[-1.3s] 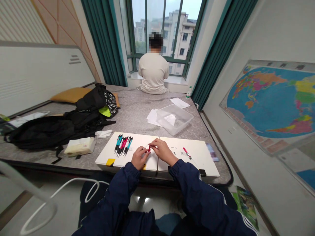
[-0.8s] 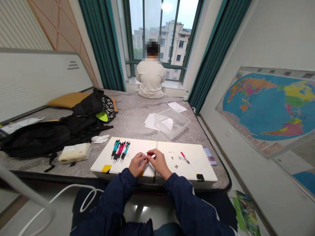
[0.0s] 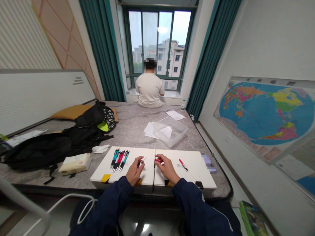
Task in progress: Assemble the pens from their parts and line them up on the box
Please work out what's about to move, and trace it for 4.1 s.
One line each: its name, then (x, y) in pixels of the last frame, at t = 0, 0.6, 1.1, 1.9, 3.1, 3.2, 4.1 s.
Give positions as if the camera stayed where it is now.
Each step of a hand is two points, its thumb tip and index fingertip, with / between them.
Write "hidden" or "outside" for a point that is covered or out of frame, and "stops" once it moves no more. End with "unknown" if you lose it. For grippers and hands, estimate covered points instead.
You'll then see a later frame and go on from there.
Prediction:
red pen barrel: (157, 161) (156, 164) (146, 167) (149, 166) stops
left hand: (143, 165)/(144, 158) (145, 166)/(148, 166) (140, 174)/(149, 158) (142, 173)/(151, 158) (140, 163)/(145, 163) (141, 164)/(145, 163) (141, 168)/(145, 165)
right hand: (156, 162)/(155, 157) (154, 166)/(153, 165) (145, 169)/(144, 169) (148, 169)/(146, 169) (146, 168)/(147, 168) (146, 167)/(146, 168) (150, 168)/(151, 166)

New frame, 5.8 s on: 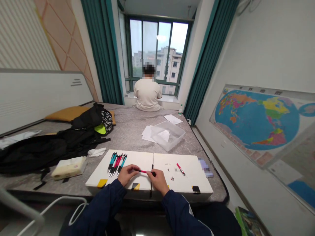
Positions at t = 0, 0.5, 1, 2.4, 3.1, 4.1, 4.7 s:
red pen barrel: (145, 172) (146, 171) (146, 171) (146, 169) (140, 161) (134, 168) (139, 167)
black pen grip section: (139, 170) (139, 169) (140, 169) (140, 168) (133, 164) hidden hidden
left hand: (139, 171)/(140, 168) (138, 167)/(139, 167) (139, 170)/(138, 168) (137, 168)/(138, 167) (133, 167)/(132, 163) (135, 171)/(136, 163) (138, 168)/(143, 163)
right hand: (148, 171)/(149, 177) (149, 171)/(149, 174) (150, 169)/(151, 178) (150, 169)/(152, 175) (149, 173)/(149, 178) (135, 171)/(132, 167) (169, 163)/(168, 162)

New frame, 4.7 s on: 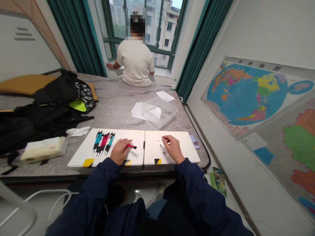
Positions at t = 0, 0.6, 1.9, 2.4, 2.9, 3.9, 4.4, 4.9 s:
red pen barrel: (129, 146) (133, 147) (133, 153) (136, 152) stops
silver pen tip: (164, 153) (164, 153) (140, 153) stops
left hand: (128, 147)/(133, 142) (131, 148)/(135, 145) (134, 150)/(135, 148) (137, 153)/(138, 151) stops
right hand: (162, 141)/(160, 140) (166, 155)/(165, 156) (140, 152)/(139, 153) (143, 149)/(142, 153) (143, 149)/(142, 153) (143, 149)/(142, 152) (143, 150)/(142, 153) (143, 147)/(141, 154)

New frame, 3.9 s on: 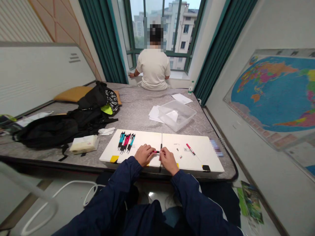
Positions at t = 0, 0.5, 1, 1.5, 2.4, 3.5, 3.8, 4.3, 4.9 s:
red pen barrel: (155, 152) (154, 152) (154, 153) (141, 140) (139, 148) stops
silver pen tip: (159, 152) (159, 152) (158, 154) (145, 136) (146, 140) stops
small metal pen cone: (178, 149) (178, 149) (178, 149) (178, 149) (178, 149) (178, 149) (178, 149) (172, 149) (164, 149)
left hand: (155, 153)/(155, 152) (155, 153)/(155, 151) (155, 155)/(155, 153) (138, 145)/(145, 139) (159, 151)/(163, 145) (161, 152)/(163, 150) (162, 153)/(162, 149) (160, 152)/(161, 147) (154, 151)/(159, 150)
right hand: (161, 151)/(159, 154) (160, 151)/(159, 154) (161, 149)/(158, 155) (161, 150)/(160, 154) (160, 151)/(160, 156) (187, 153)/(186, 158) (189, 154)/(189, 157) (178, 149)/(178, 148) (164, 149)/(162, 149)

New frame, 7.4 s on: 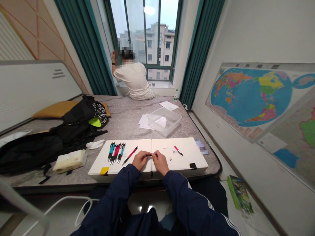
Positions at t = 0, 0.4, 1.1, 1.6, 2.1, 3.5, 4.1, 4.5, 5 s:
black pen grip section: (149, 155) (150, 155) (148, 154) (145, 153) (141, 151) (144, 154) (146, 156) (145, 157) (145, 154)
left hand: (148, 156)/(151, 154) (149, 156)/(150, 153) (148, 154)/(147, 153) (144, 152)/(143, 150) (142, 150)/(142, 145) (147, 154)/(147, 152) (148, 157)/(150, 154) (148, 157)/(149, 155) (148, 154)/(149, 152)
right hand: (153, 154)/(153, 157) (154, 153)/(153, 159) (152, 156)/(152, 161) (150, 160)/(151, 164) (173, 162)/(171, 161) (174, 159)/(172, 160) (173, 159)/(170, 158) stops

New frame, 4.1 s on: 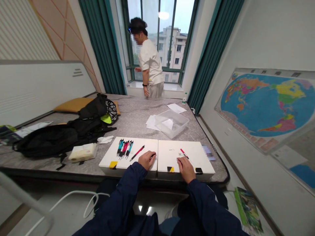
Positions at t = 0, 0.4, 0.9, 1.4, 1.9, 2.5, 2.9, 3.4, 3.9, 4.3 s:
silver pen tip: hidden hidden hidden hidden hidden hidden hidden (178, 156) (165, 152) (164, 154)
left hand: (155, 156)/(157, 154) (155, 156)/(156, 155) (155, 153)/(156, 151) (155, 153)/(156, 151) (155, 149)/(155, 149) (154, 151)/(154, 150) (153, 150)/(154, 150) (155, 150)/(155, 149) (159, 152)/(159, 150) (161, 156)/(160, 154)
right hand: (179, 161)/(176, 160) (179, 161)/(176, 160) (179, 159)/(176, 158) (180, 158)/(177, 157) (180, 158)/(176, 157) (180, 161)/(176, 159) (180, 161)/(177, 159) (179, 157)/(177, 157) (166, 154)/(164, 153) (166, 155)/(164, 155)

